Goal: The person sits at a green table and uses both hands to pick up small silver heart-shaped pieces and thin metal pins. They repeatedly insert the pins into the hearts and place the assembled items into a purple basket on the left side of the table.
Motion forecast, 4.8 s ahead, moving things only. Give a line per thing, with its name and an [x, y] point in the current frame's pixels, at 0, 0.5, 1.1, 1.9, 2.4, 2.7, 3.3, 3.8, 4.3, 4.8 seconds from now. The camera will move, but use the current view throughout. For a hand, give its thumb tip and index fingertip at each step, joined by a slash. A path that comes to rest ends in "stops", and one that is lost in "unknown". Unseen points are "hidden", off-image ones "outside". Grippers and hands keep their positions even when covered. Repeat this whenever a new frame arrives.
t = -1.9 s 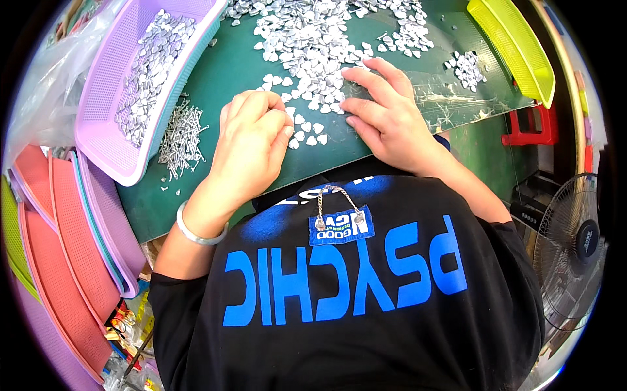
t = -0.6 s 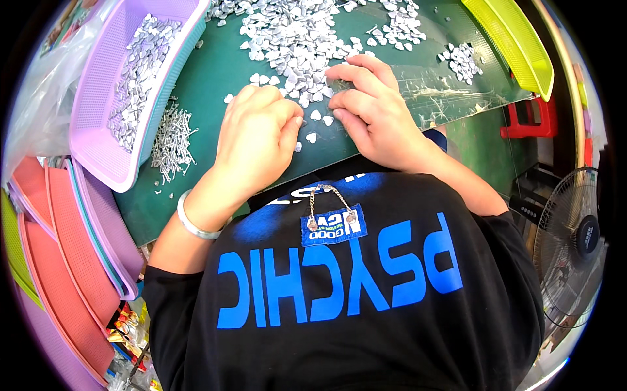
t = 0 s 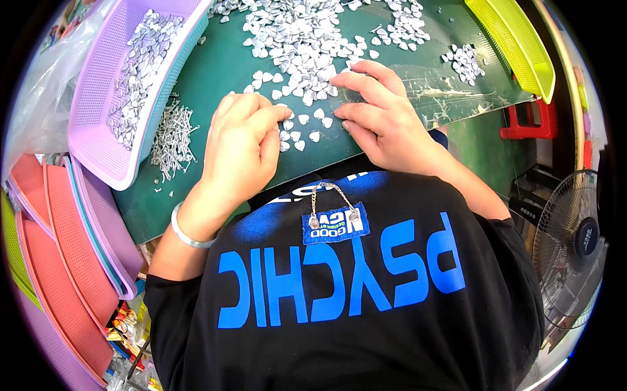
small silver heart piece: [327, 122] [325, 124] [342, 147] [304, 105] [304, 106] [303, 106] [303, 106] [302, 106] [135, 75] hidden
left hand: [269, 125]/[284, 115] [278, 127]/[291, 117] [276, 129]/[291, 120] [295, 106]/[308, 104] unknown
right hand: [350, 123]/[343, 117] [334, 125]/[336, 119] [354, 157]/[348, 145] [311, 114]/[317, 104] unknown

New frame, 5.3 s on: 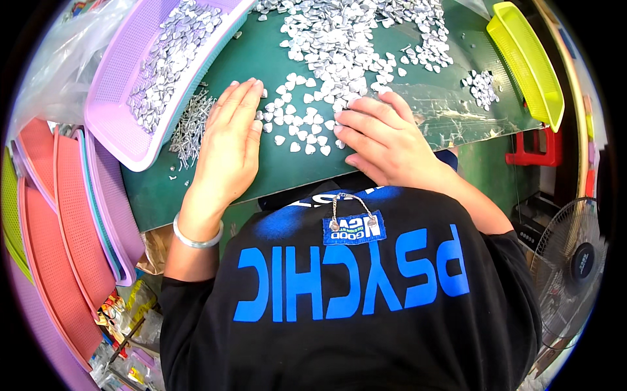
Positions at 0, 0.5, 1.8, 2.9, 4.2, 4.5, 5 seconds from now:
small silver heart piece: hidden hidden hidden hidden [357, 87] [359, 87] [345, 111]
left hand: [258, 124]/[260, 87] [318, 162]/[299, 73] [302, 114]/[301, 102] [291, 103]/[296, 94] [290, 102]/[301, 95] [284, 98]/[300, 93] [285, 98]/[306, 93]
right hand: [352, 160]/[341, 134] [345, 167]/[330, 137] [322, 92]/[323, 90] [348, 101]/[345, 96] [367, 83]/[349, 75] [372, 79]/[357, 75] [352, 115]/[348, 107]

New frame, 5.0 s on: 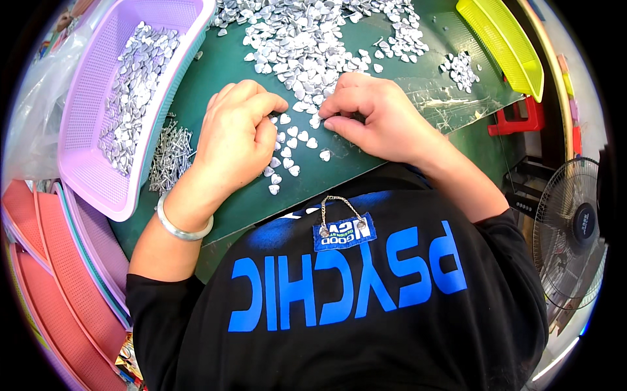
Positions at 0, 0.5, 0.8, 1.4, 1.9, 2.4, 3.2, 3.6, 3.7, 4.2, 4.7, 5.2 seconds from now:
left hand: [258, 115]/[279, 107] [261, 122]/[289, 110] [256, 119]/[279, 111] [256, 119]/[280, 115] [271, 121]/[285, 111] [283, 120]/[284, 115] [275, 126]/[301, 116] [278, 130]/[307, 121] [282, 135]/[307, 130] [285, 136]/[310, 129] [284, 134]/[311, 122] [268, 122]/[298, 109]
right hand: [331, 122]/[326, 114] [324, 127]/[321, 122] [316, 119]/[319, 115] [309, 114]/[307, 113] [307, 116]/[309, 114] [325, 119]/[319, 115] [340, 121]/[337, 116] [342, 131]/[337, 125] [339, 136]/[333, 129] [336, 130]/[332, 122] [351, 115]/[342, 107] [340, 125]/[335, 118]

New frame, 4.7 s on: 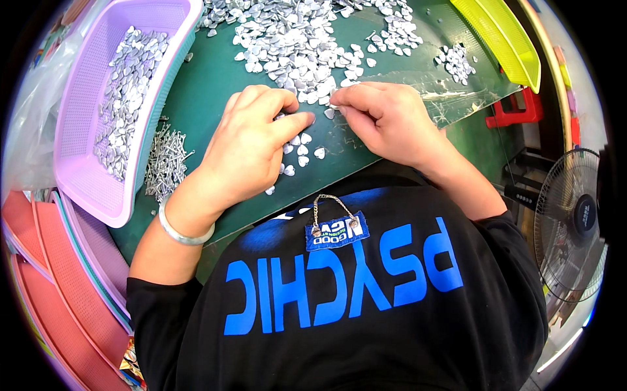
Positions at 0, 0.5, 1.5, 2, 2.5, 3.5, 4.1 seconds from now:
small silver heart piece: hidden hidden [317, 128] [302, 109] [288, 99] [291, 107] [284, 103]
left hand: [277, 132]/[303, 120] [259, 121]/[290, 106] [268, 122]/[288, 113] [278, 122]/[289, 113] [291, 113]/[284, 109] [284, 116]/[283, 109] [281, 112]/[278, 105]
right hand: [344, 111]/[334, 103] [334, 122]/[328, 114] [321, 129]/[324, 125] [305, 110]/[304, 110] [292, 99]/[291, 100] [294, 106]/[295, 102] [289, 105]/[289, 101]

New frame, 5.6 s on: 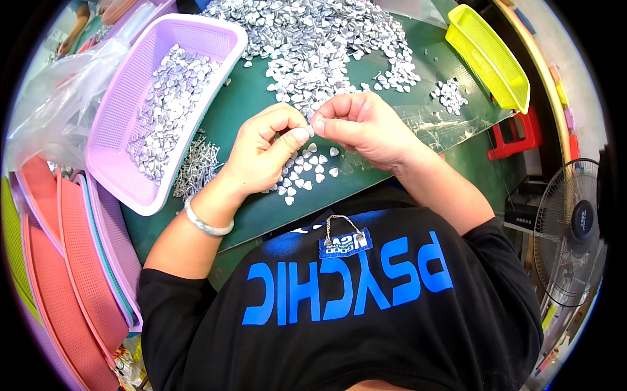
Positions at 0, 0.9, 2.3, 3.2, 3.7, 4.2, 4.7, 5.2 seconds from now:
small silver heart piece: hidden hidden hidden hidden hidden hidden [310, 123] [340, 95]
left hand: [307, 133]/[304, 136] [304, 121]/[306, 131] [287, 137]/[303, 128] [283, 142]/[303, 135] [279, 143]/[302, 135] [275, 138]/[296, 123] [291, 138]/[295, 126] [291, 140]/[295, 130]
right hand: [311, 125]/[308, 128] [309, 116]/[310, 119] [333, 137]/[330, 130] [342, 139]/[332, 134] [349, 144]/[336, 140] [337, 140]/[316, 133] [324, 132]/[323, 127] [343, 95]/[339, 92]

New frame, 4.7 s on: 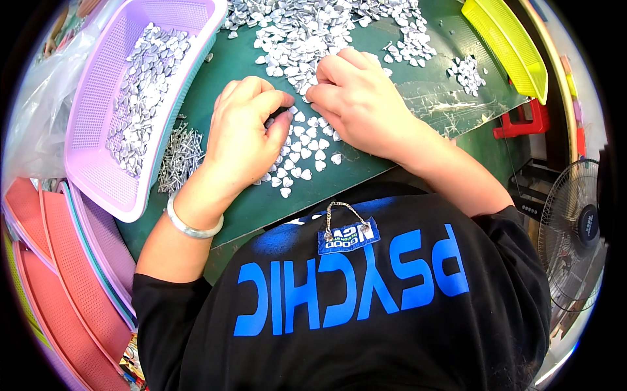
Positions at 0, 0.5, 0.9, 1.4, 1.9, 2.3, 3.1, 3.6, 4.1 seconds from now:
small silver heart piece: [307, 99] [342, 67] [312, 90] hidden hidden hidden hidden hidden hidden
left hand: [285, 117]/[288, 103] [284, 120]/[289, 108] [273, 122]/[284, 118] [250, 112]/[283, 92] [250, 109]/[282, 85] [252, 115]/[282, 100] [261, 117]/[294, 105] [262, 118]/[293, 108] [274, 123]/[306, 111]
right hand: [324, 109]/[322, 104] [346, 68]/[340, 64] [321, 93]/[322, 90] [318, 111]/[324, 110] [317, 92]/[310, 91] [332, 99]/[325, 98] [342, 106]/[337, 100] [336, 113]/[335, 108] [336, 108]/[324, 102]

